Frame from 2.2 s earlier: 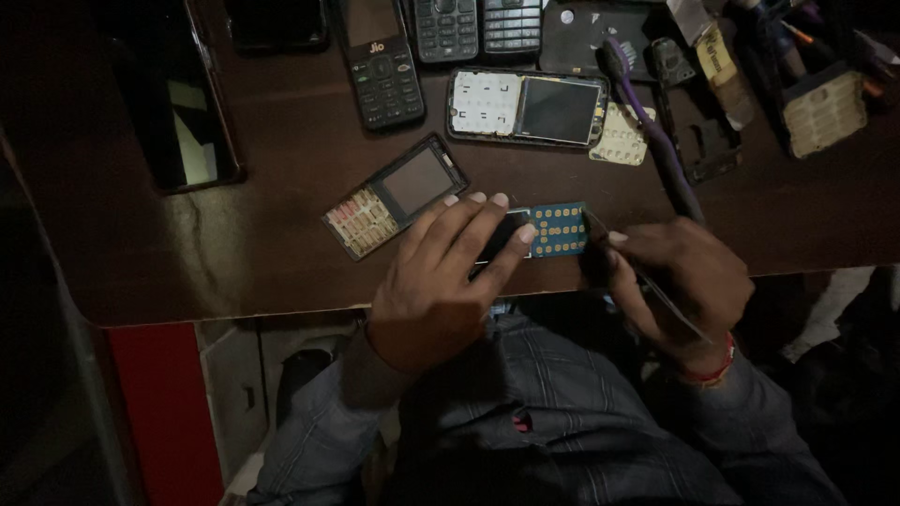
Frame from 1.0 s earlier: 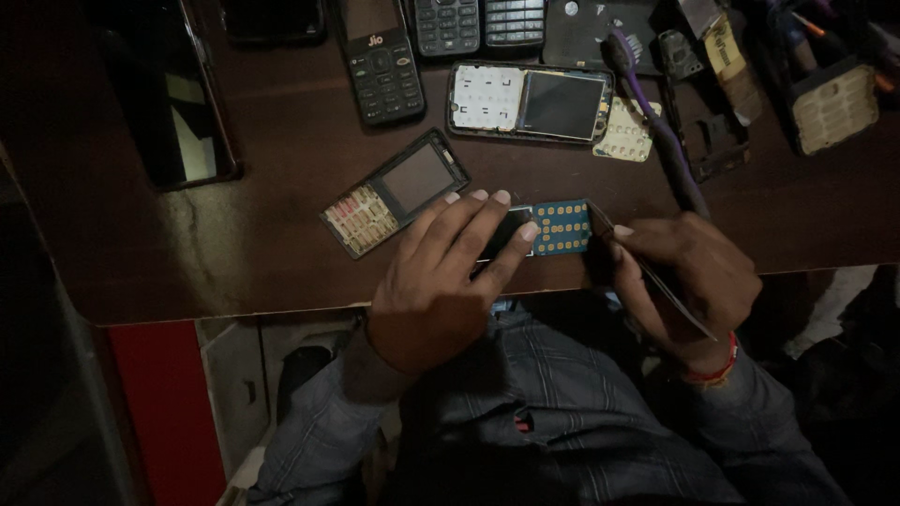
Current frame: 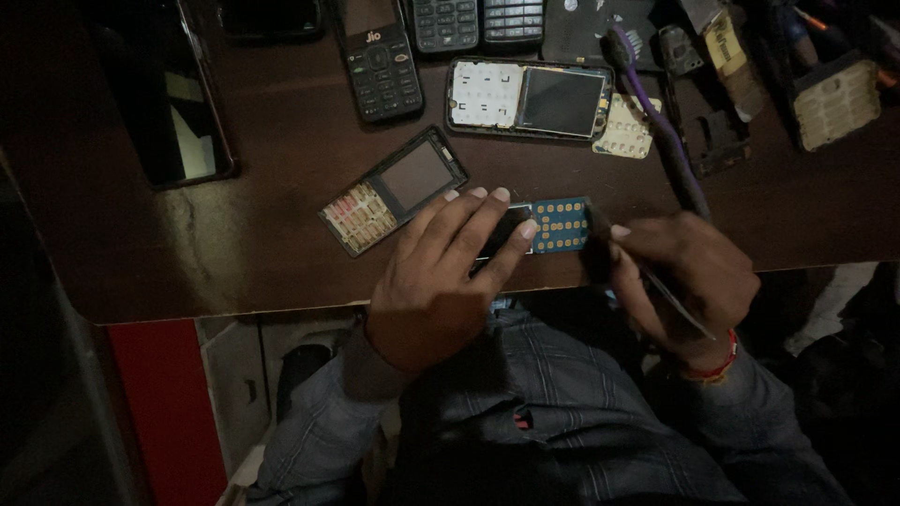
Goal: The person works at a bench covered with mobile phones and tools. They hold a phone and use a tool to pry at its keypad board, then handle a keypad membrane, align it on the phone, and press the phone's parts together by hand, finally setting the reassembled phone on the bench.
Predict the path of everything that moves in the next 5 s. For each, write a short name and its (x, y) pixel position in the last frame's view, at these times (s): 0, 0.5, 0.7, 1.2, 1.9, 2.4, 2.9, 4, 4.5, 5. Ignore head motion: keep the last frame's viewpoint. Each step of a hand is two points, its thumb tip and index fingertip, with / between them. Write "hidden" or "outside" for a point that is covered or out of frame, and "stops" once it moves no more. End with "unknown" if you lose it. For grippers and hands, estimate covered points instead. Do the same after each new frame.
metal tweezers: (651, 274) (651, 272) (652, 274) (663, 275) (631, 293) (608, 278) (611, 276) (614, 284) stops
left hand: (509, 258)/(528, 226) (506, 257)/(528, 225) (505, 257)/(526, 225) (509, 259)/(529, 225) (516, 259)/(513, 207) (519, 256)/(518, 206) (515, 256)/(513, 211) stops
right hand: (618, 249)/(626, 234) (618, 243)/(627, 225) (620, 243)/(628, 225) (628, 235)/(636, 224) (590, 265)/(604, 253) (570, 253)/(578, 244) (580, 253)/(585, 239) (577, 261)/(583, 245) stops

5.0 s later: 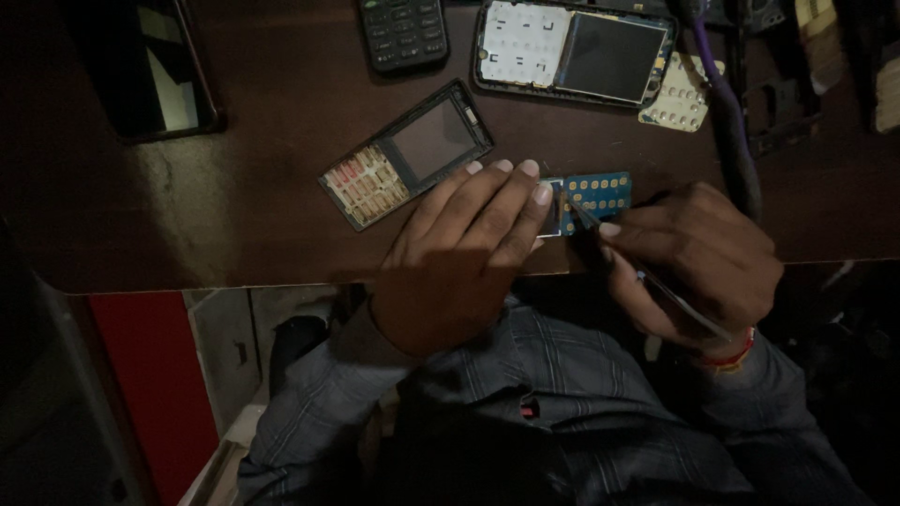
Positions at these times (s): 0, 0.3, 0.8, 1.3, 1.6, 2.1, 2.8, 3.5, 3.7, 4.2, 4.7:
right hand: (604, 247)/(615, 230) (609, 242)/(618, 223) (605, 246)/(614, 225) (606, 239)/(619, 224) (603, 236)/(616, 221) (593, 231)/(608, 214) (596, 232)/(607, 214) (595, 229)/(610, 216) (590, 230)/(606, 214) (593, 238)/(607, 222) (587, 230)/(601, 215)

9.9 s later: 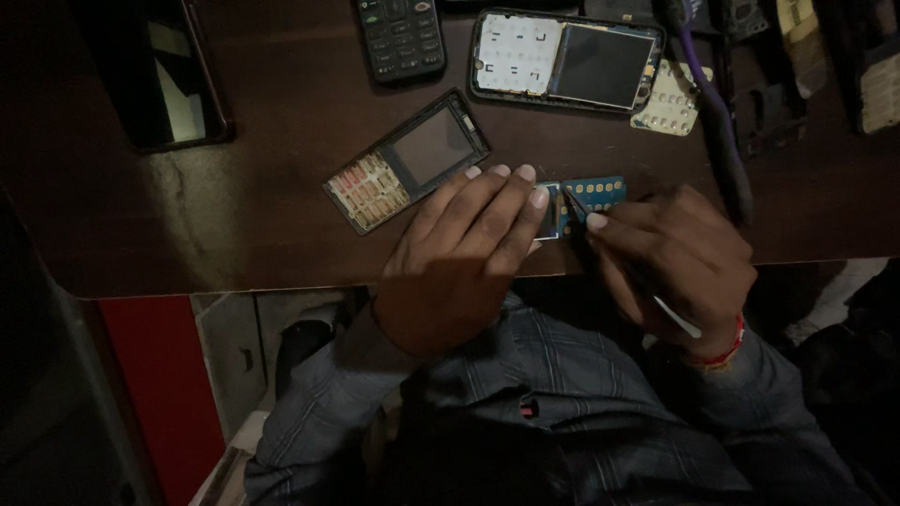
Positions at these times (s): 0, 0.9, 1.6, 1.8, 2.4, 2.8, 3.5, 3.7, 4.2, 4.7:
right hand: (589, 232)/(597, 216) (593, 239)/(603, 221) (595, 232)/(604, 219) (594, 228)/(603, 214) (593, 230)/(603, 218) (606, 231)/(613, 216) (608, 235)/(619, 226) (615, 228)/(627, 219) (618, 229)/(630, 222) (610, 222)/(622, 218)

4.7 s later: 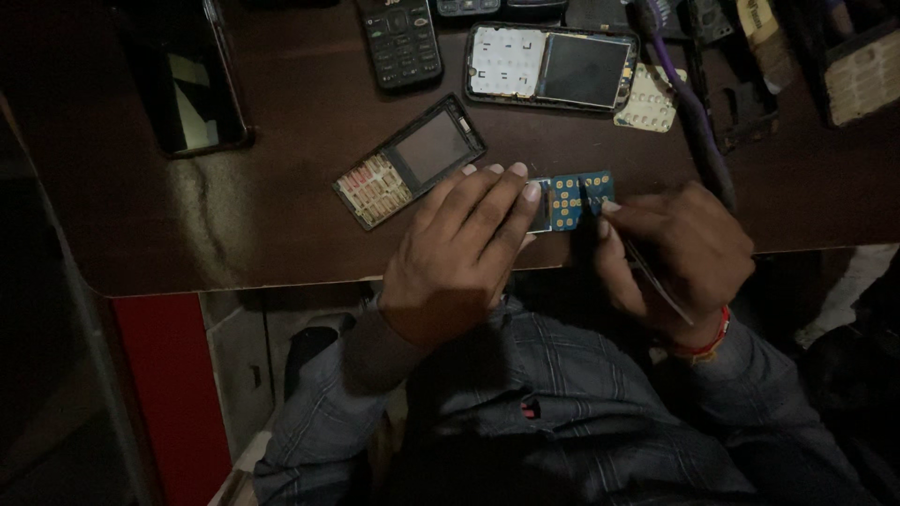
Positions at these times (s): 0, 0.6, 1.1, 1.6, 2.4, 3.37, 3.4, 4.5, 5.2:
metal tweezers: (636, 256) (650, 259) (674, 293) (637, 303) (620, 295) (624, 290) (623, 290) (625, 287) (624, 282)
right hand: (602, 217)/(612, 211) (624, 224)/(633, 210) (633, 260)/(651, 245) (599, 272)/(613, 258) (577, 270)/(589, 256) (583, 265)/(592, 252) stops

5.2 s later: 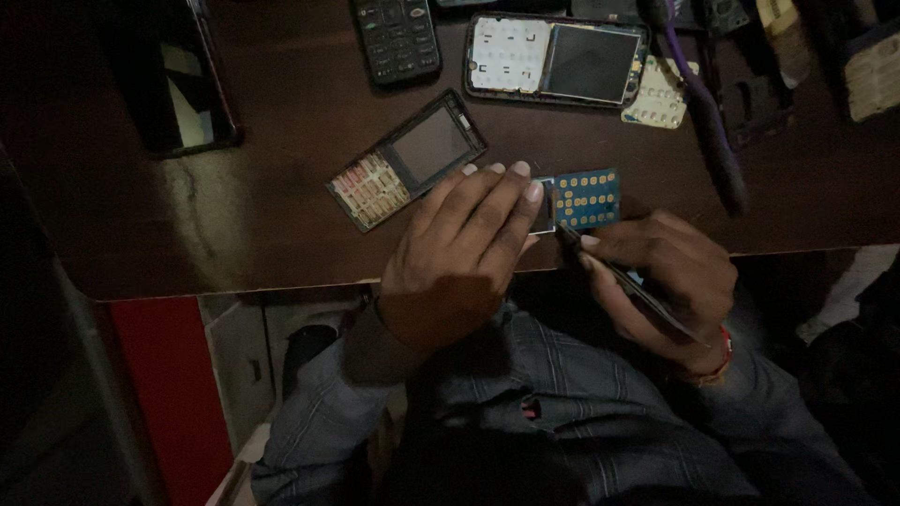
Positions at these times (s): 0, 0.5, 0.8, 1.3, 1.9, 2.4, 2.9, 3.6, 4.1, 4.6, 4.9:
metal tweezers: (629, 284) (628, 286) (634, 289) (636, 289) (632, 288) (640, 294) (638, 291) (640, 292) (635, 290) (684, 294) (715, 248)
right hand: (584, 260)/(596, 247) (589, 259)/(595, 247) (588, 259)/(593, 246) (588, 257)/(592, 247) (586, 256)/(592, 244) (588, 263)/(595, 251) (588, 257)/(599, 249) (588, 257)/(598, 248) (586, 263)/(591, 251) (637, 256)/(653, 237) (675, 211)/(697, 188)

